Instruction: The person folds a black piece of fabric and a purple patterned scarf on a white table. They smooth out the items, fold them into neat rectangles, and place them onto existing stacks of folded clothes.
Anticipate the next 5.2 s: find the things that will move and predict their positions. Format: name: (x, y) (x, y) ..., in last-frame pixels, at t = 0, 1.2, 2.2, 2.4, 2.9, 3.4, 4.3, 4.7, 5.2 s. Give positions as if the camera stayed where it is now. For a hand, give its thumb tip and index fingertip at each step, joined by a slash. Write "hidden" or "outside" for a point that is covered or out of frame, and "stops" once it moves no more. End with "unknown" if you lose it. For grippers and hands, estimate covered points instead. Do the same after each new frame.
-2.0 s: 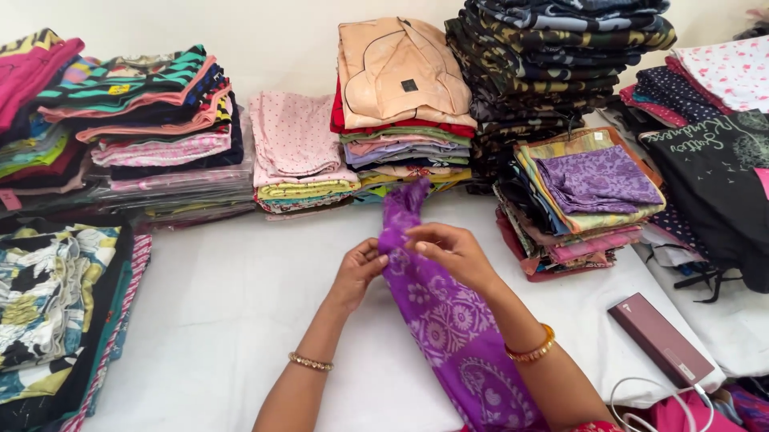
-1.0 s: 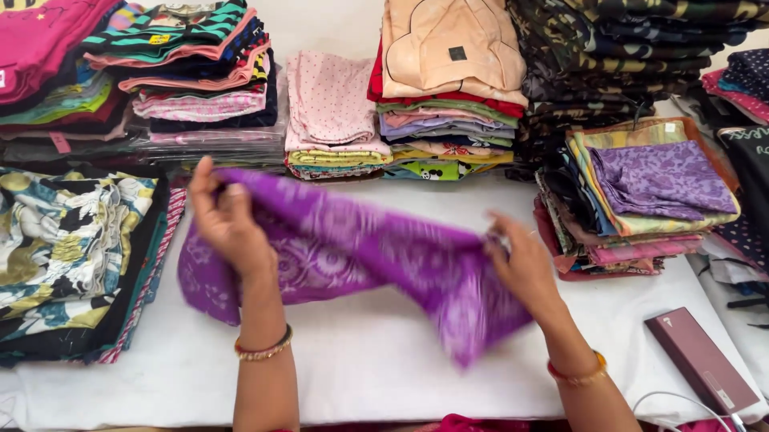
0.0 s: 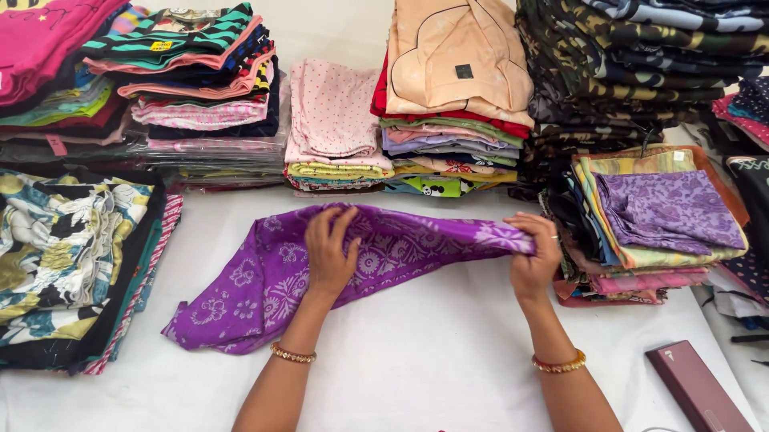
purple scarf with white floral and paisley print: (354, 262) (353, 197) (343, 306) (342, 300) (339, 300) (338, 304) (347, 296) (392, 295) (415, 285)
left hand: (363, 244)/(360, 221) (135, 188)/(137, 179) (218, 333)/(226, 305) (366, 330)/(367, 289) (293, 286)/(279, 249) (336, 290)/(327, 252) (136, 359)/(99, 355) (320, 287)/(298, 261) (475, 347)/(471, 309)
right hand: (516, 234)/(509, 226) (562, 175)/(564, 167) (515, 316)/(498, 292) (414, 344)/(401, 300) (469, 271)/(477, 237) (432, 277)/(434, 241) (459, 266)/(463, 235) (475, 259)/(477, 239) (481, 248)/(479, 239)

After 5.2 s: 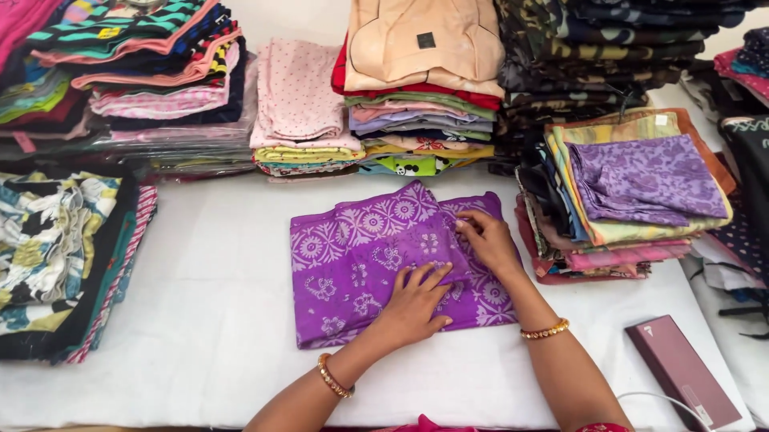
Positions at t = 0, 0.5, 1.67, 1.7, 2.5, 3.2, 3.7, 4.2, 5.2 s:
purple scarf with white floral and paisley print: (396, 264) (398, 264) (414, 267) (414, 266) (365, 266) (409, 267) (417, 265) (416, 268) (420, 263)
left hand: (450, 323)/(447, 286) (445, 316)/(454, 286) (320, 243)/(294, 216) (324, 247)/(298, 217) (287, 266)/(282, 232) (446, 276)/(440, 221) (382, 249)/(389, 222) (359, 260)/(368, 242) (378, 251)/(384, 234)
right hand: (458, 224)/(458, 215) (458, 238)/(457, 216) (420, 274)/(418, 234) (420, 274)/(419, 234) (437, 251)/(439, 232) (444, 236)/(445, 220) (456, 244)/(452, 222) (459, 246)/(457, 232) (447, 243)/(443, 228)

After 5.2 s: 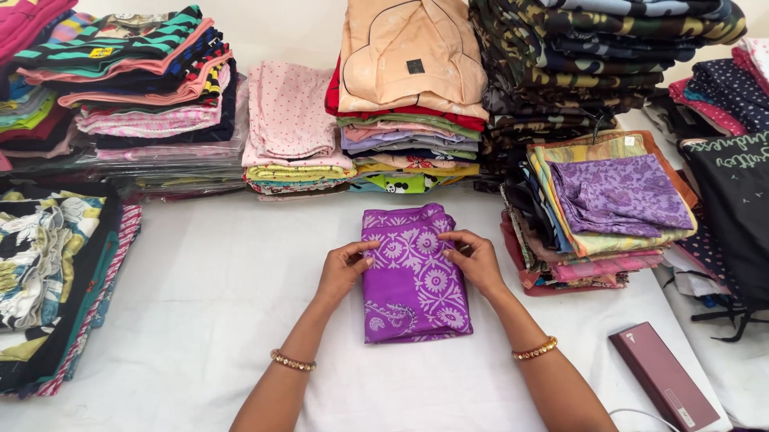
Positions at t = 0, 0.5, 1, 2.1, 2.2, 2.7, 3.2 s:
purple scarf with white floral and paisley print: (415, 274) (412, 279) (406, 277) (581, 204) (606, 198) (606, 196) (587, 196)
left hand: (374, 262)/(380, 246) (366, 251)/(365, 236) (363, 244)/(355, 228) (554, 142)/(588, 129) (586, 136)/(620, 129) (589, 150)/(614, 146) (578, 214)/(596, 171)
right hand: (442, 254)/(438, 239) (448, 250)/(449, 237) (443, 243)/(448, 223) (612, 245)/(614, 227) (631, 237)/(636, 219) (633, 229)/(651, 216) (575, 235)/(599, 201)

